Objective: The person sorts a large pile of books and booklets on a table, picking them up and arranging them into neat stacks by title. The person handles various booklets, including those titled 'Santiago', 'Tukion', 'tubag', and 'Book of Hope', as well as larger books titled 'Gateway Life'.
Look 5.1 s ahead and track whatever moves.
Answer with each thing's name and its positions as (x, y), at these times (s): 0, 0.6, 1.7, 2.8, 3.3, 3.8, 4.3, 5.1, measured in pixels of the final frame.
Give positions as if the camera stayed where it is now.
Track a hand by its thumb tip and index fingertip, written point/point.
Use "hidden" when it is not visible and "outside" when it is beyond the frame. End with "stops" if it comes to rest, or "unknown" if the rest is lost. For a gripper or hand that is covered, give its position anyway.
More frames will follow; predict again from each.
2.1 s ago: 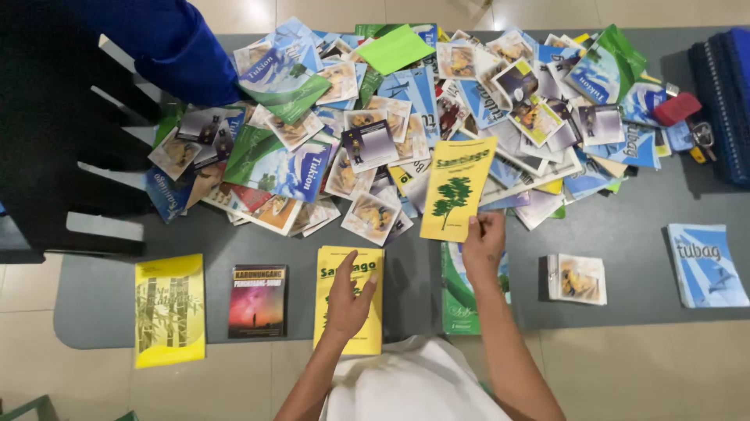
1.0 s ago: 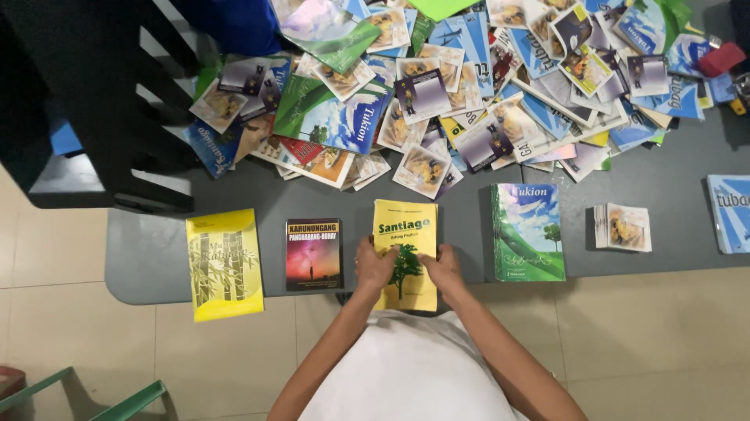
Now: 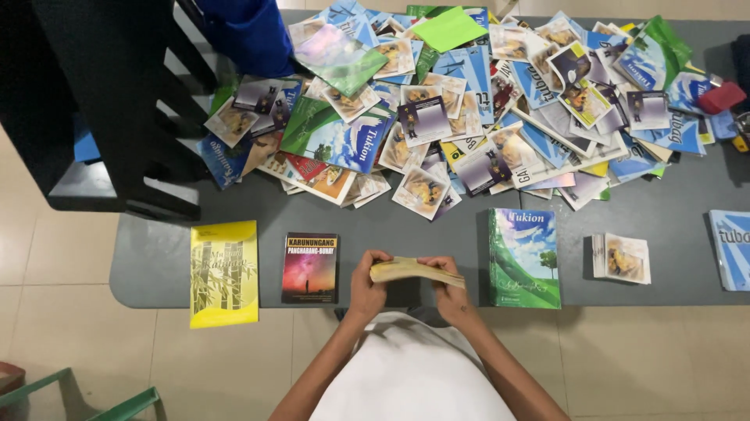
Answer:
yellow Santiago booklet: (416, 272) (409, 262) (410, 252) (414, 246) stops
stack of yellow Santiago booklets: (416, 270) (409, 262) (410, 252) (414, 246) stops
yellow bamboo-cover booklet: hidden hidden hidden (584, 159) (637, 182) (587, 210) (371, 304) (232, 263)
left hand: (383, 270)/(386, 259) (400, 272)/(382, 248) (399, 263)/(379, 240) (598, 200)/(585, 187) (604, 188)/(594, 187) (569, 268)/(558, 244) (342, 335)/(341, 318) (199, 284)/(174, 273)
right hand: (437, 276)/(429, 262) (428, 275)/(433, 262) (426, 271)/(439, 256) (589, 164)/(588, 167) (663, 220)/(660, 207) (653, 200)/(655, 191) (399, 308)/(394, 287) (256, 274)/(268, 246)

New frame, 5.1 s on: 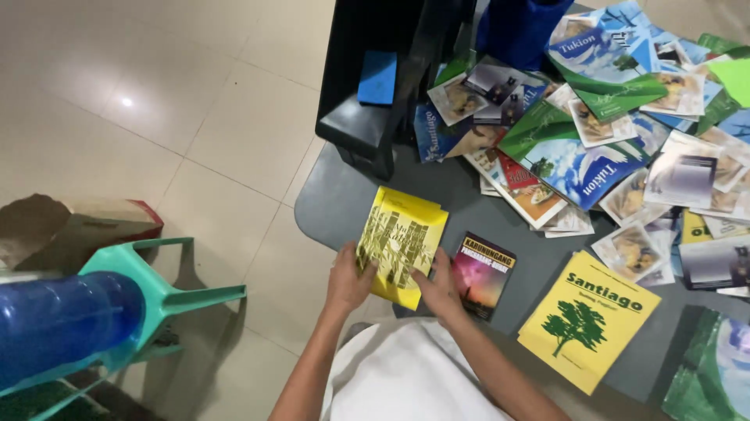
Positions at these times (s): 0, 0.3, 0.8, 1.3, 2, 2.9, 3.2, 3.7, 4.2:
yellow Santiago booklet: (587, 320) (587, 320) (587, 320) (587, 320) (587, 320) (576, 311) (615, 349) (611, 305) (571, 303)
stack of yellow Santiago booklets: (587, 320) (587, 320) (587, 320) (587, 320) (587, 320) (575, 311) (617, 348) (612, 305) (572, 302)
yellow bamboo-cover booklet: (401, 247) (391, 246) (395, 243) (400, 234) (385, 246) (390, 242) stops
stack of yellow bamboo-cover booklets: (401, 242) (392, 244) (395, 237) (398, 231) (384, 245) (390, 242) stops
left hand: (375, 256)/(355, 237) (372, 252)/(353, 222) (349, 231)/(355, 214) (359, 224)/(362, 216) (364, 256)/(360, 219) (572, 305)/(549, 287) (592, 333)/(591, 312) (577, 314)/(576, 286) (543, 305)/(537, 264)
right hand: (415, 265)/(432, 243) (406, 251)/(417, 241) (419, 258)/(426, 236) (417, 253)/(426, 241) (461, 292)/(490, 284) (596, 320)/(625, 324) (640, 360)/(651, 344) (625, 336)/(629, 327) (590, 324)/(625, 313)

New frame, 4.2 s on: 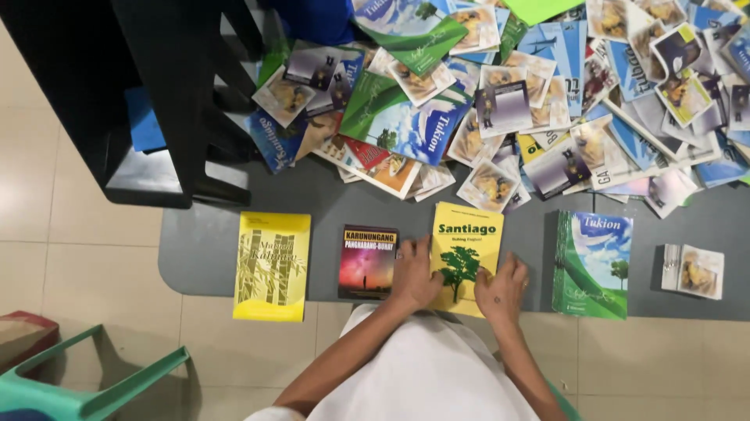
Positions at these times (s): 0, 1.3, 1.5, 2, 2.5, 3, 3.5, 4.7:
green and blue Tukion booklet: (403, 116) (397, 116) (437, 156) (629, 276) (587, 246) (645, 257) (637, 253) (601, 257)
stack of Tukion booklets: (593, 264) (593, 264) (593, 264) (593, 264) (591, 250) (651, 250) (643, 250) (598, 257)
small square illustrated booklet: (557, 171) (557, 171) (557, 171) (557, 171) (557, 171) (557, 171) (557, 171) (592, 213)
left hand: (436, 276)/(421, 239) (404, 258)/(397, 236) (413, 263)/(400, 240) (612, 264)/(602, 249) (584, 236)/(541, 212) (640, 264)/(609, 232) (610, 263)/(586, 241) (597, 207)/(583, 195)
right hand: (483, 273)/(507, 253) (427, 153)/(429, 159) (474, 189)/(482, 194) (696, 242)/(701, 232) (594, 233)/(622, 233) (642, 264)/(654, 243) (647, 263)/(650, 239) (654, 230)/(659, 221)

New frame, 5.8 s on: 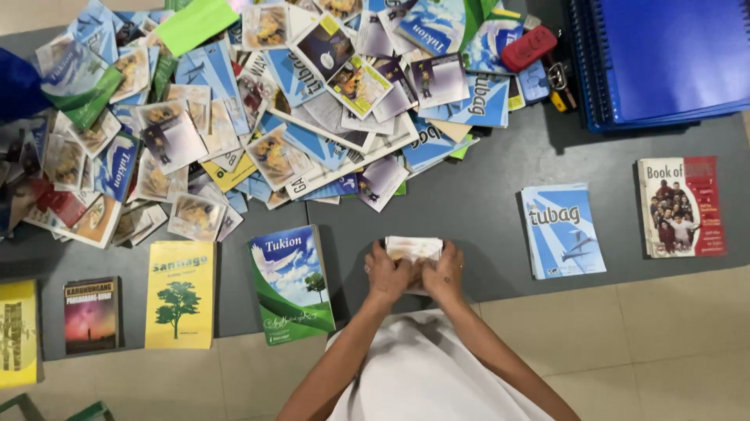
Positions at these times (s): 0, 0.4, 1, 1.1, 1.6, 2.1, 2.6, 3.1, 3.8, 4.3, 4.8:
small square illustrated booklet: (414, 253) (414, 249) (412, 261) (406, 264) (399, 267) (408, 286) stops
stack of small square illustrated booklets: (414, 255) (414, 248) (411, 258) (405, 263) (400, 268) (407, 287) stops
large white Gateway Life book: (325, 126) (325, 126) (325, 126) (325, 126) (325, 126) (325, 126) (313, 97) (329, 87) (504, 114) (633, 220) (669, 253)
left hand: (410, 260)/(376, 240) (401, 260)/(385, 239) (391, 273)/(384, 254) (391, 275)/(378, 260) (383, 280)/(355, 250) (357, 272)/(341, 251) (339, 273)/(327, 250) (347, 274)/(337, 250) (466, 239)/(444, 215) (655, 235)/(599, 188) (619, 292)/(607, 249)
right hand: (423, 260)/(444, 239) (425, 255)/(437, 236) (421, 266)/(432, 245) (416, 268)/(428, 244) (408, 238)/(426, 211) (372, 166)/(389, 143) (375, 136)/(370, 118) (423, 97)/(423, 84) (603, 158)/(589, 149) (714, 307)/(708, 282) (742, 270)/outside

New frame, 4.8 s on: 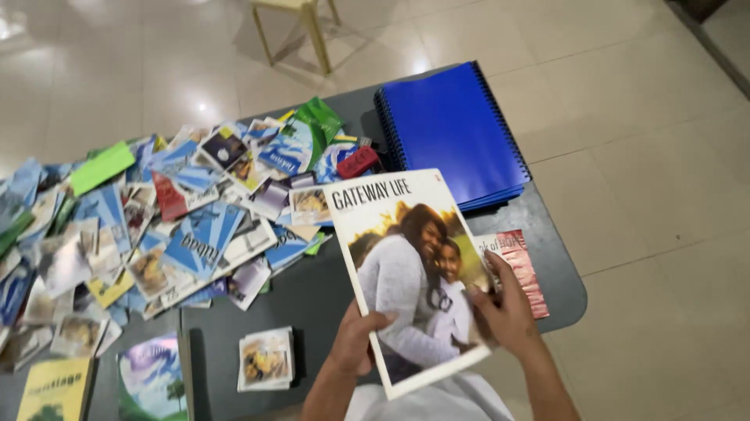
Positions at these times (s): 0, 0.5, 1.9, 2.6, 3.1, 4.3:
large white Gateway Life book: (412, 278) (457, 201) (466, 159) stops
left hand: (385, 316)/(387, 285) (422, 220)/(394, 188) (443, 256)/(437, 231) outside outside outside
right hand: (474, 289)/(491, 256) (505, 225)/(513, 203) (443, 249)/(442, 227) outside outside outside

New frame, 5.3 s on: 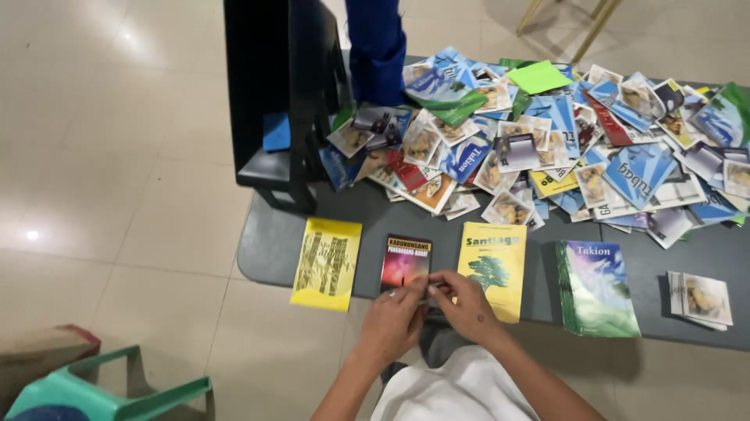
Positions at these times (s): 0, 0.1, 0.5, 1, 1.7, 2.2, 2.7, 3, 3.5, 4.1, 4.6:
red and white Book of Hope booklet: (407, 172) (407, 172) (407, 172) (420, 173) (412, 269) (586, 402) outside outside outside outside outside
left hand: (420, 308)/(419, 275) (424, 291)/(425, 257) (435, 218)/(434, 186) (433, 232)/(436, 196) (399, 259)/(402, 233) (537, 402)/(547, 349) outside outside outside outside outside
right hand: (431, 289)/(428, 279) (434, 268)/(431, 262) (440, 211)/(437, 201) (432, 190)/(432, 196) (454, 273)/(458, 264) outside/(611, 417) outside outside outside outside outside

